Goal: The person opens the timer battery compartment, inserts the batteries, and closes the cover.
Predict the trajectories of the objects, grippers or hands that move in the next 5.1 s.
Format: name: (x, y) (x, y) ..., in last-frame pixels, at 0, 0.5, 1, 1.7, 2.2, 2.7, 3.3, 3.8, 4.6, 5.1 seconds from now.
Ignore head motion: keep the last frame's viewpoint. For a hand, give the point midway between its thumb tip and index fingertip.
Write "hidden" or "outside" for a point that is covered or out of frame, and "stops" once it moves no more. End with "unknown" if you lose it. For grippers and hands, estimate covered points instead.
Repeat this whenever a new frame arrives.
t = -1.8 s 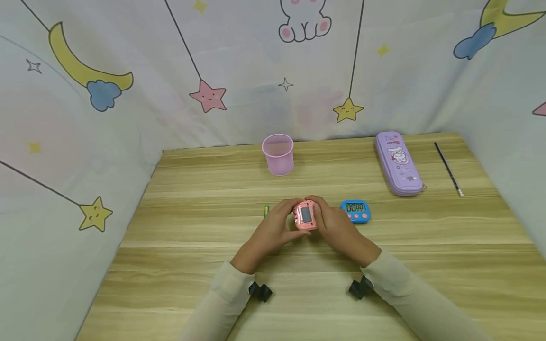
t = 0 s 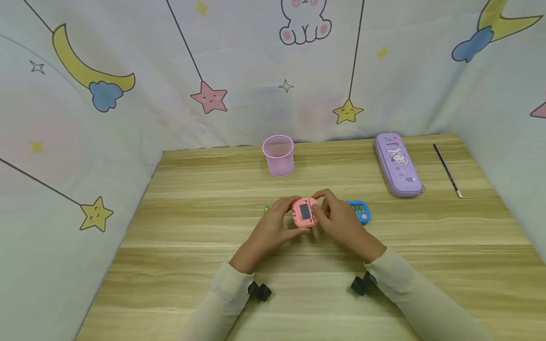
pink digital timer: (305, 212) (305, 213) (302, 211) (292, 202) (289, 201) (290, 200) (290, 201) (279, 197) (256, 190) (254, 189)
pink battery cover: (314, 211) (315, 212) (316, 212) (314, 215) (307, 238) (308, 242) stops
left hand: (300, 213) (299, 213) (296, 211) (287, 202) (284, 201) (285, 200) (285, 201) (274, 197) (253, 190) (250, 190)
right hand: (307, 201) (310, 205) (311, 204) (306, 207) (298, 231) (300, 234) (301, 236) (301, 235) (276, 215) (266, 213)

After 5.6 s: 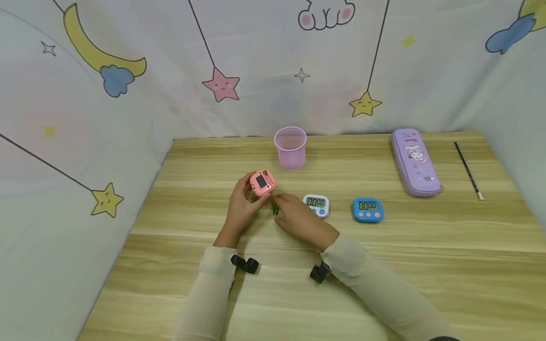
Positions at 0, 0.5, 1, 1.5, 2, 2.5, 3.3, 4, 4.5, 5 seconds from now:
pink digital timer: (263, 182) (263, 183) (264, 183) (264, 184) (265, 184) (274, 188) (287, 195) (285, 193) (287, 194) (290, 197)
green battery: (276, 207) (277, 214) (277, 217) (276, 218) (274, 219) (283, 198) (296, 191) (293, 190) (295, 193) (298, 196)
left hand: (259, 182) (259, 183) (259, 183) (260, 183) (261, 184) (270, 188) (284, 196) (280, 193) (283, 194) (284, 197)
right hand: (269, 207) (271, 213) (274, 214) (273, 216) (271, 219) (279, 198) (289, 191) (287, 188) (290, 190) (292, 192)

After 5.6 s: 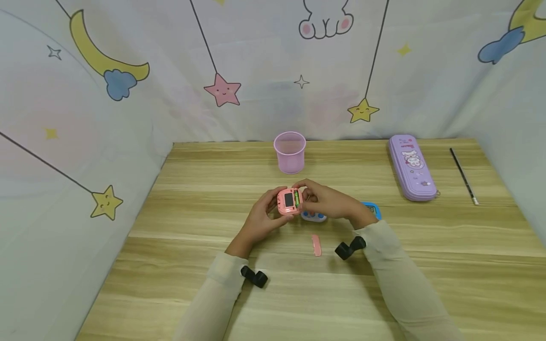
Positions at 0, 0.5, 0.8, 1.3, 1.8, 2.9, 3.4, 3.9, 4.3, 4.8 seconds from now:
right hand: (290, 197) (288, 194) (289, 193) (288, 191) (294, 199) (310, 240) (311, 242) (312, 241) (308, 238) (307, 227)

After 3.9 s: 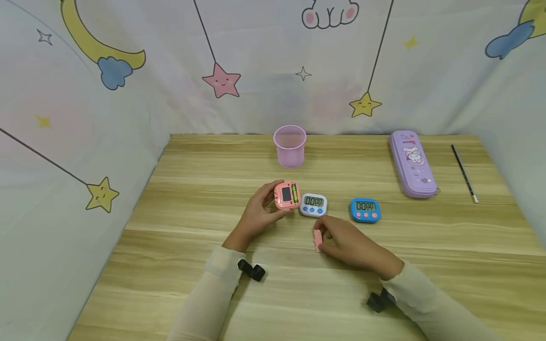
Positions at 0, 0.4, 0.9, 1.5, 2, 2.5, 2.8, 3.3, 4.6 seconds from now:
pink battery cover: (317, 240) (315, 240) (314, 231) (302, 197) stops
right hand: (311, 237) (307, 234) (306, 223) (297, 190) stops

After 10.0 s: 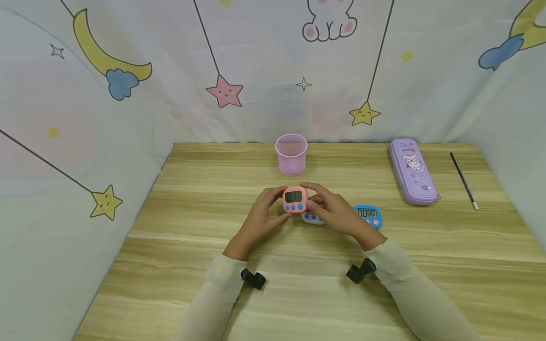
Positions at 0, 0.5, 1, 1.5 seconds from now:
pink digital timer: (294, 199) (295, 201) (287, 205) (277, 206)
left hand: (285, 200) (286, 202) (278, 205) (268, 206)
right hand: (299, 194) (297, 201) (288, 204) (279, 206)

